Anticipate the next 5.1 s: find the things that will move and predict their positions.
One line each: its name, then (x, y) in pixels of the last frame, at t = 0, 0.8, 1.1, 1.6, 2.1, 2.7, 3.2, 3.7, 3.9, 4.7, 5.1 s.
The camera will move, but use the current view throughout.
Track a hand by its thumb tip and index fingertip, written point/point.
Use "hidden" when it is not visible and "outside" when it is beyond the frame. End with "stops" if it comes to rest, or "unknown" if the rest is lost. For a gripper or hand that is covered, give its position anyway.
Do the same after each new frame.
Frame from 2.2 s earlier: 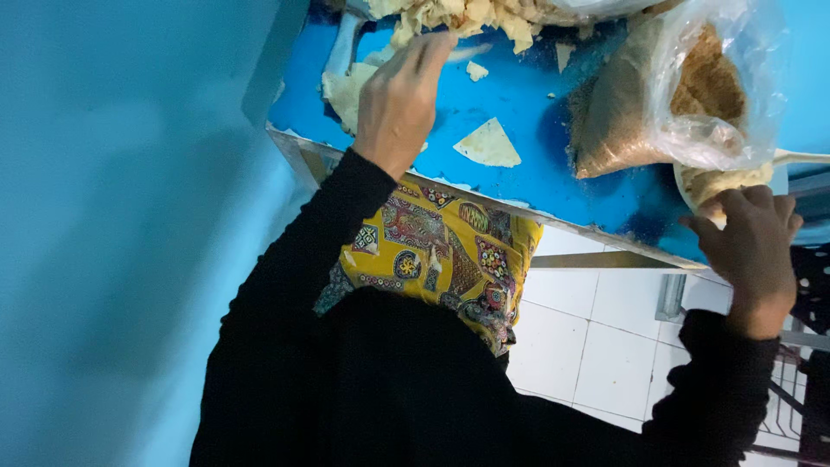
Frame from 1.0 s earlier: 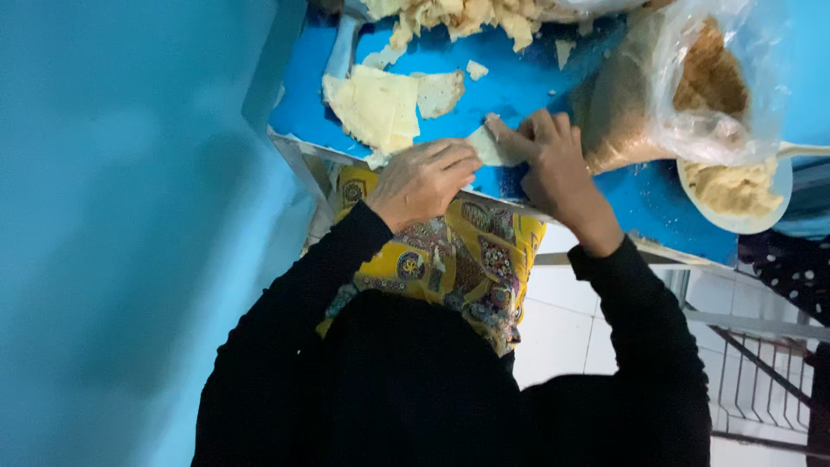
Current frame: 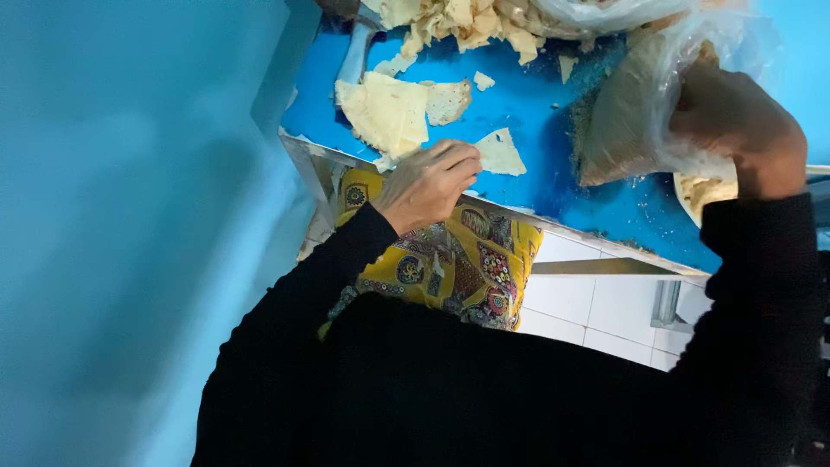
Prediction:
left hand: (472, 182)/(474, 171) (472, 158)/(459, 148) (471, 156)/(464, 150) (478, 151)/(468, 150) (472, 165)/(486, 160) (475, 166)/(486, 159) (479, 156)/(483, 155) (478, 150)/(484, 149) (478, 154)/(483, 152) (486, 147)/(488, 140) (485, 156)/(488, 150)
right hand: (661, 118)/(672, 94) (566, 130)/(590, 100) (493, 170)/(496, 146) (534, 164)/(534, 132) (526, 164)/(531, 124) (530, 168)/(529, 122) (514, 179)/(512, 129) (518, 170)/(516, 130) (533, 168)/(534, 125) (507, 151)/(514, 106) (506, 163)/(517, 125)

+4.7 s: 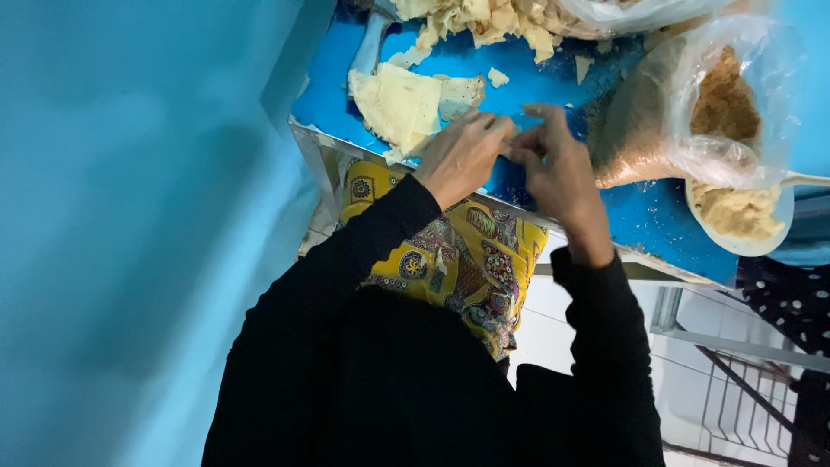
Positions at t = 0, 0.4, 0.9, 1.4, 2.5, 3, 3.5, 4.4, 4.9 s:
triangular pale pastry wrapper: hidden hidden hidden hidden hidden (393, 104) (435, 105) (489, 160) (491, 168)
triangular pale pastry piece: hidden hidden hidden hidden hidden hidden hidden (524, 124) (438, 53)
left hand: (496, 144)/(498, 138) (495, 154)/(498, 148) (493, 134)/(497, 134) (495, 147)/(493, 146) (392, 78)/(404, 41) (362, 76)/(376, 46) (366, 78)/(380, 52) (466, 188)/(464, 184) (462, 188)/(464, 184)
right hand: (517, 149)/(527, 105) (516, 162)/(528, 125) (524, 152)/(535, 113) (528, 155)/(547, 106) (584, 81)/(586, 39) (401, 151)/(398, 73) (470, 109)/(458, 49) (546, 118)/(553, 67) (519, 161)/(483, 133)

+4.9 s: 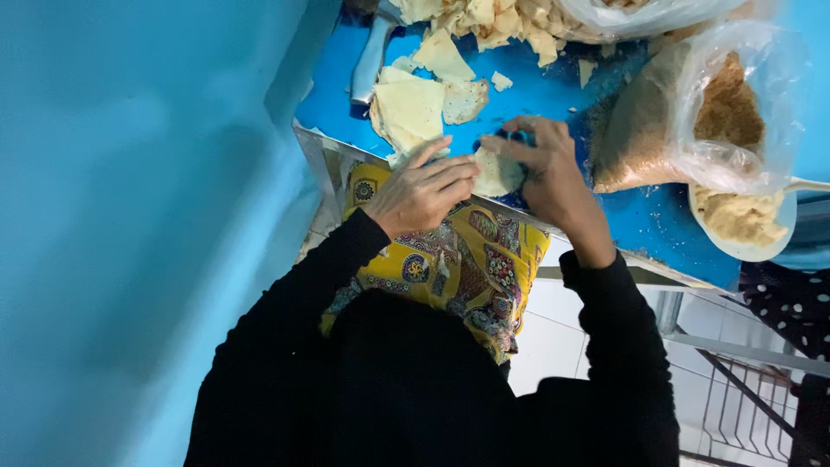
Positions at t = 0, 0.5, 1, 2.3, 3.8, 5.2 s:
left hand: (464, 191)/(466, 187) (463, 191)/(468, 186) (467, 190)/(467, 186) (470, 194)/(467, 185) (473, 189)/(486, 182) (479, 169)/(481, 164)
right hand: (521, 165)/(486, 137) (525, 167)/(494, 137) (603, 171)/(563, 165) (484, 180)/(487, 160) (506, 191)/(511, 154) (505, 174)/(513, 131)

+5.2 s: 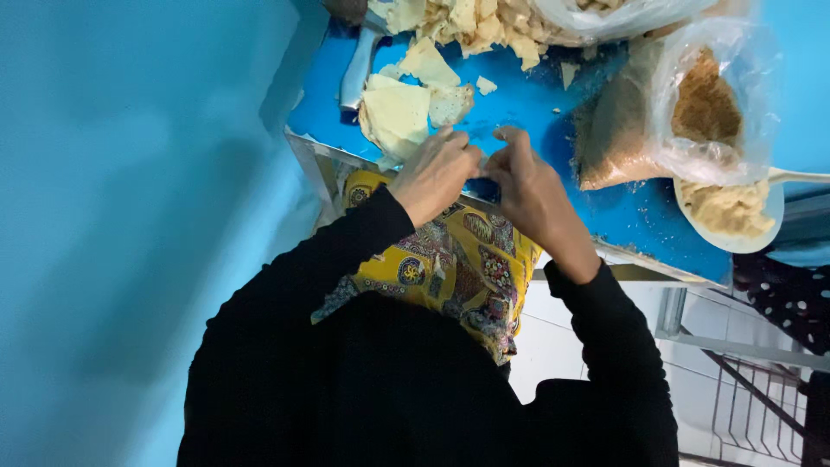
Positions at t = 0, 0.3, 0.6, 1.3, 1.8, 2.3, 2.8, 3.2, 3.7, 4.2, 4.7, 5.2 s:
triangular pale pastry wrapper: hidden hidden hidden (400, 121) (494, 178) (494, 178) (494, 178) (477, 180) (484, 177) (484, 177) (484, 177) (476, 175)
left hand: (468, 170)/(469, 165) (461, 185)/(466, 175) (490, 168)/(476, 119) (382, 116)/(391, 85) (470, 206)/(471, 176) (470, 201)/(469, 189) (465, 201)/(466, 191) (454, 191)/(457, 188) (460, 199)/(459, 191) stops
right hand: (493, 173)/(497, 131) (503, 187)/(498, 143) (480, 190)/(493, 124) (425, 143)/(412, 88) (589, 199)/(582, 169) (712, 255)/(713, 230) (699, 242)/(704, 228) (497, 188)/(470, 154) (530, 157)/(516, 147) (668, 135)/(670, 112) (695, 94)/(726, 73) (487, 200)/(480, 175)

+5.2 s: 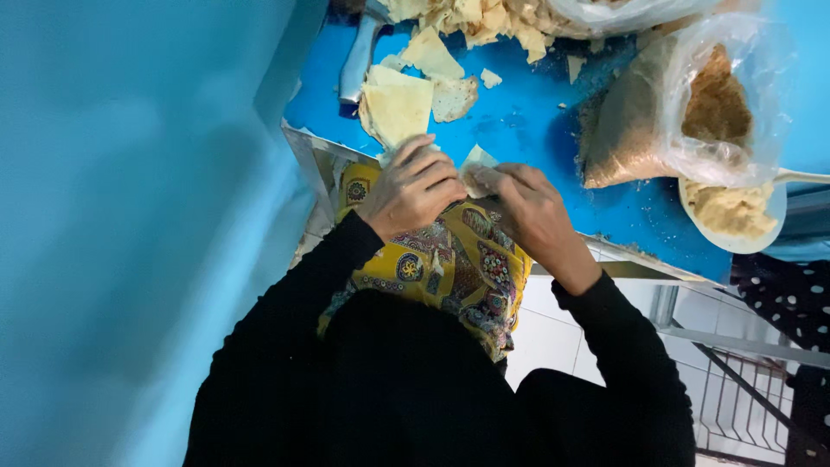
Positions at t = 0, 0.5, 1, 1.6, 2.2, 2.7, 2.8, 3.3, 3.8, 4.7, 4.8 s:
triangular pale pastry wrapper: hidden hidden hidden hidden hidden hidden hidden hidden hidden (405, 117) (422, 102)
left hand: (464, 194)/(457, 191) (459, 193)/(470, 184) (470, 199)/(473, 191) (469, 184)/(474, 174) (473, 160)/(464, 160) (465, 173)/(462, 167) (462, 175)/(465, 166) (479, 173)/(463, 136) (378, 139)/(390, 88) (367, 115)/(381, 97) (372, 117)/(384, 98)
right hand: (491, 199)/(484, 173) (515, 169)/(518, 145) (496, 182)/(495, 149) (491, 174)/(486, 126) (489, 172)/(494, 109) (491, 173)/(494, 140) (488, 178)/(493, 139) (485, 177)/(489, 131) (583, 50)/(586, 10) (429, 115)/(431, 58) (456, 108)/(462, 50)

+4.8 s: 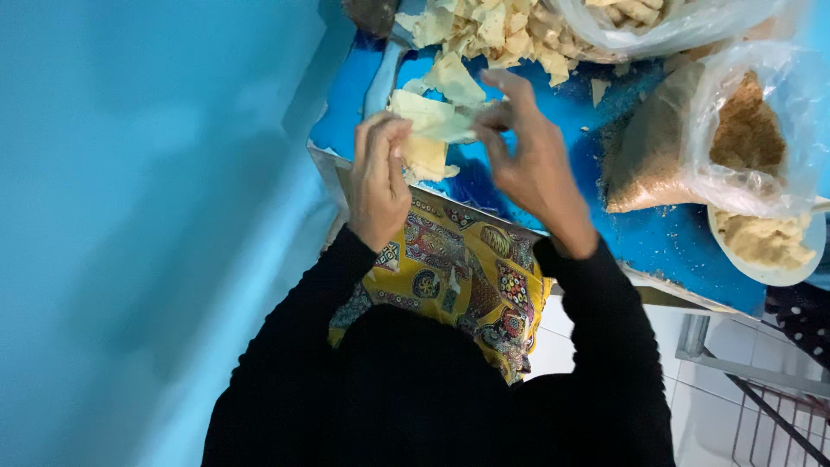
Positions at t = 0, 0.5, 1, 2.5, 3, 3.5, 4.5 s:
triangular pale pastry wrapper: (444, 125) (503, 191) stops
left hand: (394, 139)/(406, 121) (477, 220)/(479, 202) (476, 217)/(477, 203) (481, 209)/(479, 204) (478, 212)/(476, 203) (480, 214)/(474, 208) (475, 220)/(486, 209)
right hand: (477, 132)/(484, 77) (756, 266)/(782, 232) (733, 282)/(740, 251) (753, 144)/(753, 128) (705, 145)/(715, 101) (502, 192)/(511, 161) (527, 199)/(536, 156)

